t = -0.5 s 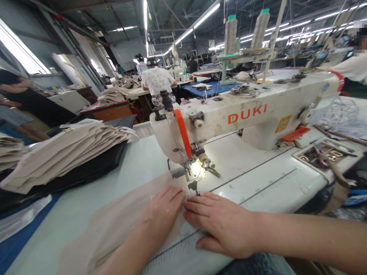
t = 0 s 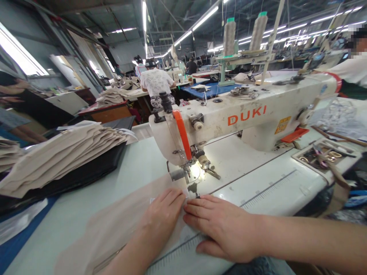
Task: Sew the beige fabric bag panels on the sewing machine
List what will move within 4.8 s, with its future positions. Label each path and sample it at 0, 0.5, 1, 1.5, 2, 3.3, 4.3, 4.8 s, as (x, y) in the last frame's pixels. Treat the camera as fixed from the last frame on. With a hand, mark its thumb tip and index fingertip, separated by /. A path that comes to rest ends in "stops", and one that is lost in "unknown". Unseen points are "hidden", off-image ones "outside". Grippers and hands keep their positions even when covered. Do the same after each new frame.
beige zippered fabric panel: (126, 228) (122, 233) (129, 220) (135, 209) (137, 205) (107, 262) (41, 148) (44, 153)
white satin label: (188, 195) (184, 190) (174, 186) (176, 178) (176, 178) (160, 211) hidden hidden
left hand: (175, 202)/(186, 200) (177, 203)/(187, 199) (183, 197)/(190, 187) (185, 188)/(191, 180) (186, 188)/(191, 180) outside/(130, 246) (24, 166)/(13, 159) unknown
right hand: (195, 257)/(182, 222) (192, 201)/(190, 199) (191, 189)/(194, 189) (192, 182)/(194, 183) (193, 183)/(196, 184) (196, 193)/(193, 197) unknown

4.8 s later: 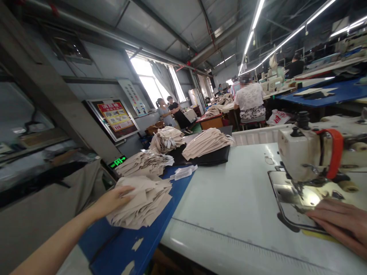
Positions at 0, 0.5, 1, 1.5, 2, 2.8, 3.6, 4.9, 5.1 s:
beige zippered fabric panel: (135, 189) (165, 203) (215, 227) (237, 220) (236, 210) (242, 213) (239, 208) stops
white satin label: hidden hidden hidden hidden hidden hidden (187, 170) (276, 207) (282, 202)

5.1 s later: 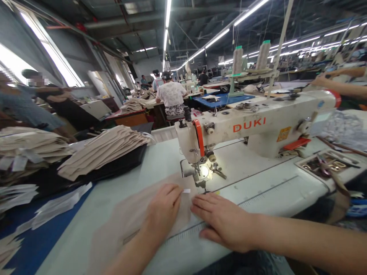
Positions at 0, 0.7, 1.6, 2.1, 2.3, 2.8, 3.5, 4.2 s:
beige zippered fabric panel: (140, 220) (147, 215) (150, 208) (149, 208) (150, 208) (147, 213) (151, 206) (158, 195)
white satin label: (185, 191) (192, 193) (193, 188) (192, 188) (193, 188) (190, 188) (176, 189) (184, 178)
left hand: (179, 192)/(185, 194) (188, 191)/(193, 197) (186, 192)/(193, 194) (186, 192)/(194, 194) (187, 192)/(194, 194) (188, 196)/(195, 194) (193, 194)/(199, 186) (197, 183)/(201, 178)
right hand: (199, 238)/(190, 211) (200, 219)/(194, 209) (199, 220)/(195, 211) (199, 221)/(195, 211) (200, 220)/(195, 212) (200, 194)/(200, 192) (200, 189)/(201, 189) (201, 180)/(203, 181)

